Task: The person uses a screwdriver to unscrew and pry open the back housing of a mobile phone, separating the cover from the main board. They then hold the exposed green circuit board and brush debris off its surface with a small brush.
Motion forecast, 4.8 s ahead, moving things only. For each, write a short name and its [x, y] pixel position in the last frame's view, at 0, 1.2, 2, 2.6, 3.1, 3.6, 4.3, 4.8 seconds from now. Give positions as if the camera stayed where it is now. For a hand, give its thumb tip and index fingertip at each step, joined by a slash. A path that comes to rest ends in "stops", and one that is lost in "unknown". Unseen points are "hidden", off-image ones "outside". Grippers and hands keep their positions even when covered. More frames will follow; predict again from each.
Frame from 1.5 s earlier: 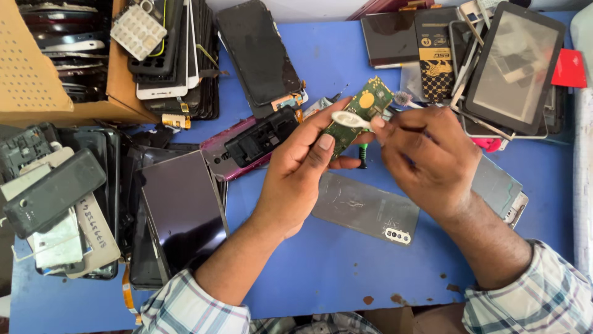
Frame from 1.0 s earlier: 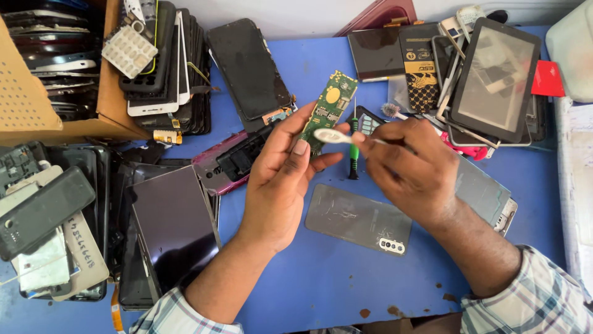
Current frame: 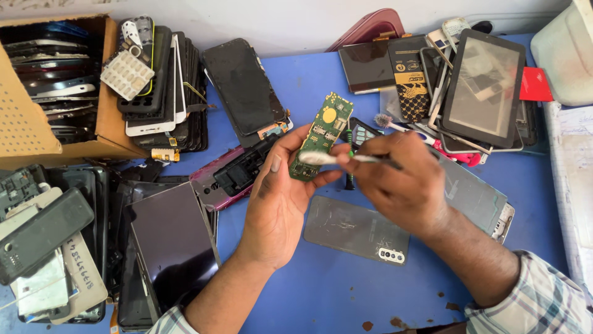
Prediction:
green circuit board: [322, 135] [325, 133] [332, 137] [338, 137] [330, 141] [328, 138] [340, 170] [340, 173]
white toothbrush: [357, 159] [372, 147] [354, 166] [356, 165] [375, 133] [379, 123] [355, 156] [365, 155]
left hand: [274, 160]/[316, 131] [276, 164]/[315, 125] [282, 154]/[325, 128] [299, 154]/[326, 133] [306, 153]/[321, 134] [308, 156]/[318, 134] [340, 180]/[330, 162] [339, 178]/[321, 188]
right hand: [352, 162]/[353, 161] [364, 157]/[359, 149] [350, 169]/[356, 170] [364, 169]/[366, 172] [377, 139]/[385, 147] [380, 132]/[387, 138] [362, 163]/[360, 158] [366, 155]/[376, 159]

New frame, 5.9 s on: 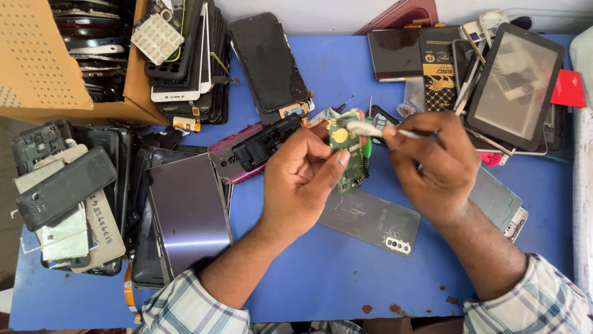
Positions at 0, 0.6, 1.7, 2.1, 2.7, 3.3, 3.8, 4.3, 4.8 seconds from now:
green circuit board: [347, 148] [339, 142] [334, 134] [341, 142] [344, 144] [348, 149] [347, 149] [352, 147] [340, 135]
white toothbrush: [398, 133] [396, 123] [395, 128] [374, 142] [385, 135] [383, 152] [398, 136] [392, 150] [387, 118]
left hand: [345, 154]/[328, 162] [334, 147]/[322, 145] [327, 136]/[320, 133] [342, 150]/[331, 139] [342, 159]/[329, 145] [344, 161]/[330, 153] [342, 166]/[327, 159] [345, 156]/[335, 156] [334, 141]/[327, 139]
right hand: [387, 133]/[396, 135] [393, 127]/[399, 132] [392, 133]/[395, 130] [378, 145]/[378, 141] [383, 138]/[391, 146] [386, 151]/[383, 152] [403, 139]/[400, 138] [391, 143]/[405, 155] [390, 121]/[395, 126]

